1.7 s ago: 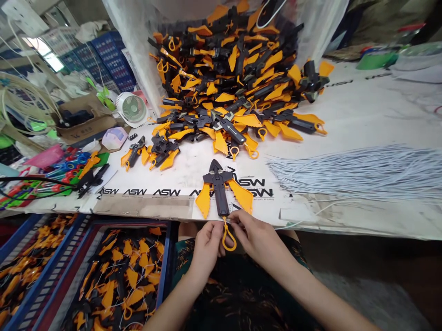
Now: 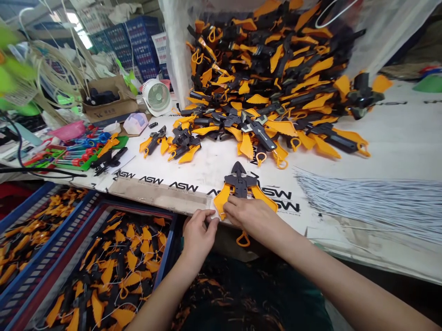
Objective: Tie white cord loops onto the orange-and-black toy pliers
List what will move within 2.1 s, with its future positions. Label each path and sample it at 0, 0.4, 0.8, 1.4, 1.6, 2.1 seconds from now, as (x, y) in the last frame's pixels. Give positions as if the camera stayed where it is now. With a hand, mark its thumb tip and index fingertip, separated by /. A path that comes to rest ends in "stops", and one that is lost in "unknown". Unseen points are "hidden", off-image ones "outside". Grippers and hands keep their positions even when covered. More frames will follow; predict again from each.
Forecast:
white cord: (217, 218) (216, 215) (215, 217) (212, 232) (215, 227) (220, 223)
left hand: (215, 219)/(216, 213) (212, 216)/(216, 213) (205, 215)/(203, 221) (203, 220)/(201, 229) (206, 218)/(207, 225) (211, 231)/(221, 228)
right hand: (229, 210)/(230, 214) (229, 212)/(226, 214) (224, 216)/(219, 208) (212, 227)/(205, 229) (216, 228)/(212, 228) (221, 227)/(221, 234)

